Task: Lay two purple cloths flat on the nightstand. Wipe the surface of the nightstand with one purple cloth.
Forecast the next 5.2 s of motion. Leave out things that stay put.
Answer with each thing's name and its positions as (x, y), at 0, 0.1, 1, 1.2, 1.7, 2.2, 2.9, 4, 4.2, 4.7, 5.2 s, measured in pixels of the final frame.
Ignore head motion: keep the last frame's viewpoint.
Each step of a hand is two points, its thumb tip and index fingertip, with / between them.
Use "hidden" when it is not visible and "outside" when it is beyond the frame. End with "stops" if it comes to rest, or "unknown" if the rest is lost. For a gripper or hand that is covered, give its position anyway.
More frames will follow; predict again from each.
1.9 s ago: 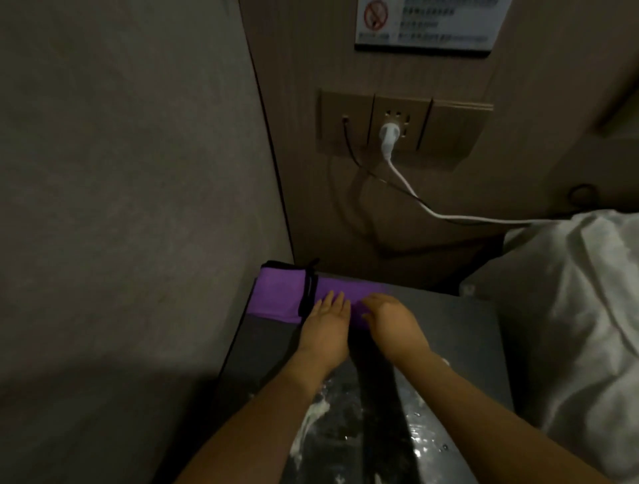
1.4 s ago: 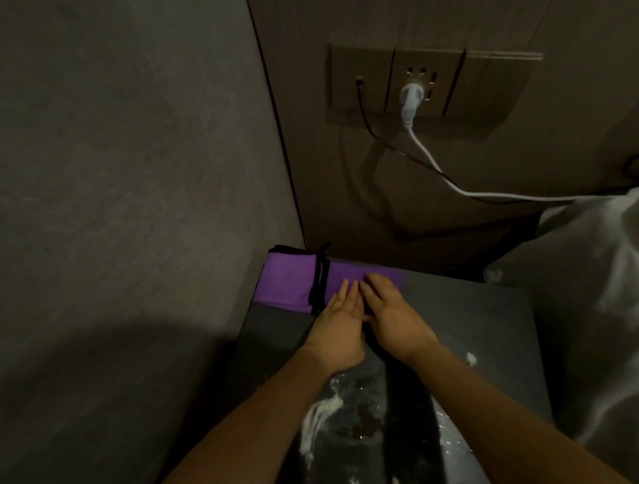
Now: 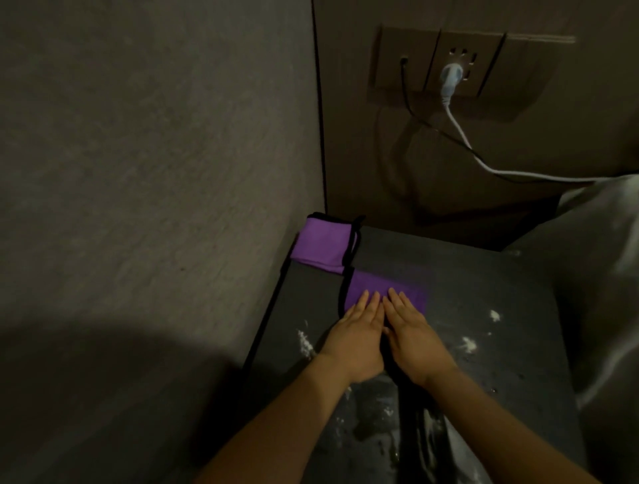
dark purple cloth with black trim: (384, 297) (380, 301) (369, 315) (371, 315) (328, 307) (311, 354) (393, 263) (340, 358) (405, 299) (421, 251) (411, 292)
left hand: (378, 344)/(383, 295) (372, 347)/(377, 298) (344, 272)/(342, 242) (348, 257)/(346, 238) (326, 252)/(324, 250) (315, 260)/(319, 249) (321, 252)/(318, 259) (324, 253)/(317, 263) (326, 251)/(330, 237) (349, 255)/(352, 229) (349, 267)/(360, 235)
right hand: (383, 324)/(385, 295) (378, 326)/(379, 295) (355, 347)/(353, 314) (360, 340)/(355, 312) (318, 324)/(312, 308) (302, 390)/(291, 375) (393, 275)/(392, 260) (364, 358)/(349, 360) (426, 287)/(414, 286) (419, 263)/(416, 241) (400, 310)/(395, 281)

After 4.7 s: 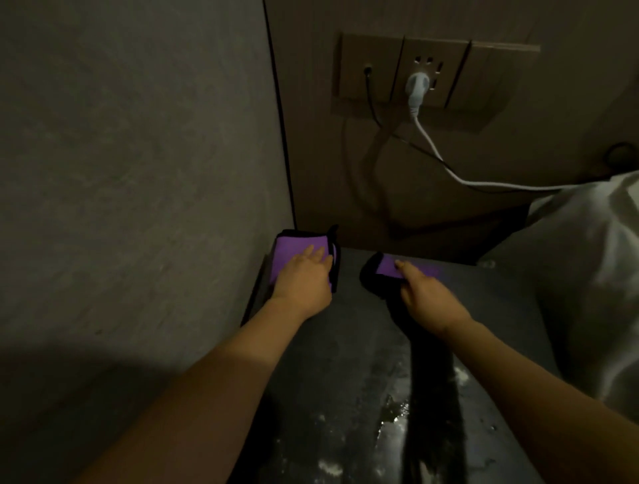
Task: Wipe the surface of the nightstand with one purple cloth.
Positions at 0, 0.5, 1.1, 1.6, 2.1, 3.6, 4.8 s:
dark purple cloth with black trim: (402, 271) (395, 319) (388, 383) (466, 343) (473, 282) (538, 254) (469, 392)
light purple folded cloth with black trim: (304, 259) (307, 264) (315, 272) (317, 275) (322, 277) (339, 282) (338, 283)
left hand: (325, 282)/(326, 252) (326, 294)/(335, 258) (334, 302)/(345, 266) (334, 305)/(345, 271) (343, 305)/(352, 272) (363, 311)/(369, 274) (357, 306)/(369, 278)
right hand: (401, 285)/(396, 260) (386, 341)/(377, 307) (389, 414)/(367, 390) (486, 329)/(471, 339) (468, 293)/(461, 270) (557, 261)/(539, 249) (487, 382)/(479, 391)

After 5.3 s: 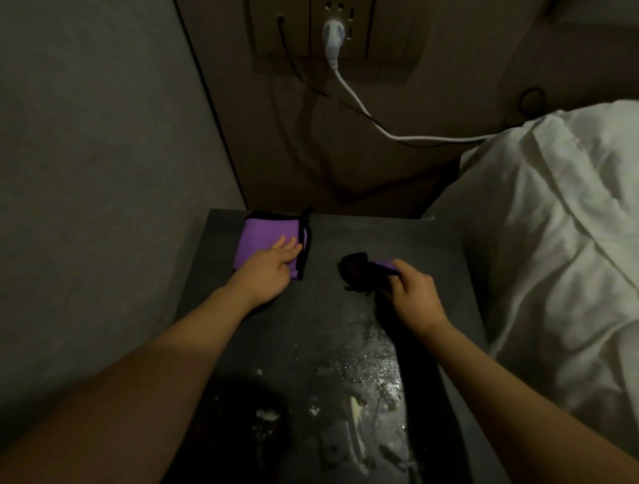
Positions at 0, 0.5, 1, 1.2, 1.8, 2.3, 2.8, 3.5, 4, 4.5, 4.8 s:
dark purple cloth with black trim: (371, 273) (367, 367) (385, 291) (393, 331) (391, 320) (393, 332) (392, 344) (392, 310) (433, 228) (394, 362) (430, 315)
left hand: (282, 264)/(298, 240) (287, 267)/(300, 240) (290, 268)/(302, 238) (291, 269)/(302, 239) stops
right hand: (392, 274)/(382, 272) (389, 364)/(373, 368) (405, 297)/(399, 295) (402, 344)/(386, 336) (392, 363)/(384, 323) (392, 371)/(386, 331) (391, 384)/(381, 344) (395, 338)/(385, 316) (448, 229)/(439, 221) (397, 383)/(374, 347) (450, 305)/(442, 305)

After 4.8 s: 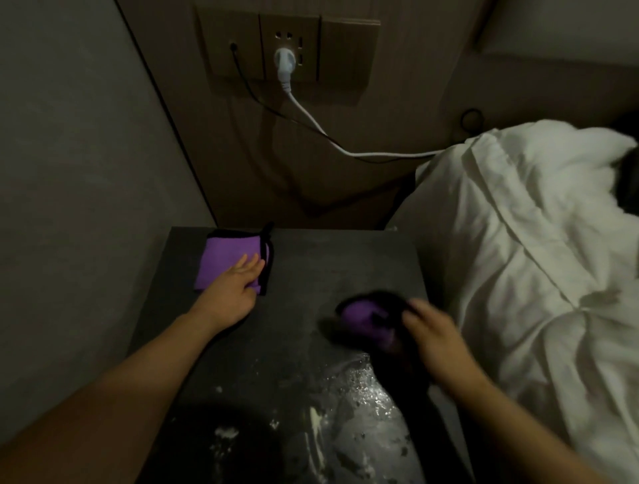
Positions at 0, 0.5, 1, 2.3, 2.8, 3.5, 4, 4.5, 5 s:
dark purple cloth with black trim: (376, 320) (383, 263) (383, 352) (321, 334) (305, 380) (237, 326) (198, 398) (190, 446) (237, 353)
left hand: (253, 285)/(263, 253) (256, 286)/(265, 254) (262, 298)/(270, 264) (204, 312)/(220, 280) (193, 336)/(210, 301) (180, 324)/(206, 307) (181, 332)/(205, 313) (181, 353)/(207, 327) (175, 351)/(202, 331)
right hand: (395, 311)/(387, 311) (395, 269)/(388, 259) (393, 366)/(379, 345) (331, 350)/(311, 324) (316, 401)/(298, 370) (241, 332)/(235, 313) (199, 409)/(184, 378) (196, 449)/(181, 435) (244, 361)/(232, 343)

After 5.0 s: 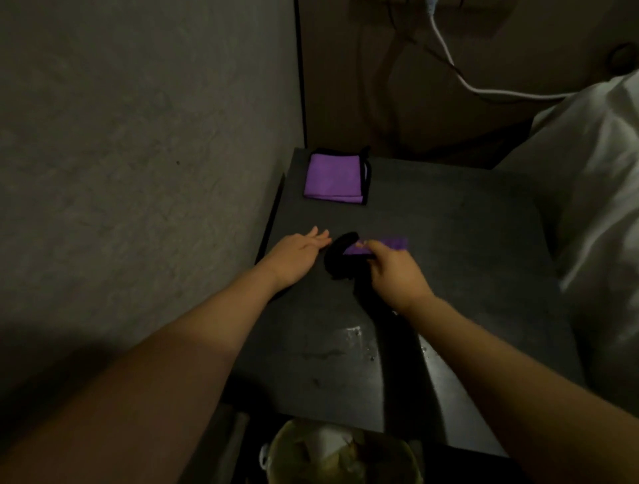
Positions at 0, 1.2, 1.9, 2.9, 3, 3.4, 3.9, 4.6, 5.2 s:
dark purple cloth with black trim: (364, 252) (358, 299) (423, 219) (413, 324) (443, 298) (448, 259) (419, 327) (443, 283) (406, 354)
left hand: (314, 243)/(330, 235) (311, 251)/(330, 239) (309, 252)/(327, 236) (309, 251)/(328, 235) (309, 251)/(329, 234) (309, 253)/(330, 236) (307, 254)/(330, 236) (311, 255)/(332, 235) (320, 274)/(334, 242)
right hand: (372, 259)/(359, 245) (350, 333)/(347, 316) (442, 217)/(430, 208) (437, 325)/(419, 317) (470, 291)/(457, 287) (473, 252)/(460, 248) (445, 320)/(431, 317) (470, 288)/(459, 285) (432, 356)/(412, 351)

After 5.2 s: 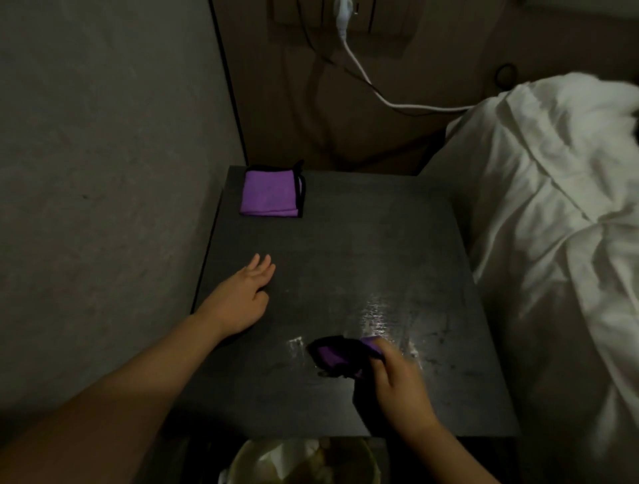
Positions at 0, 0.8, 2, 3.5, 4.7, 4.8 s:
dark purple cloth with black trim: (345, 355) (378, 313) (383, 336) (388, 349) (367, 273) (336, 269)
right hand: (369, 354)/(351, 351) (380, 337)/(374, 332) (376, 387)/(378, 370) (384, 392)/(382, 380) (371, 278)/(364, 262) (346, 276)/(335, 253)

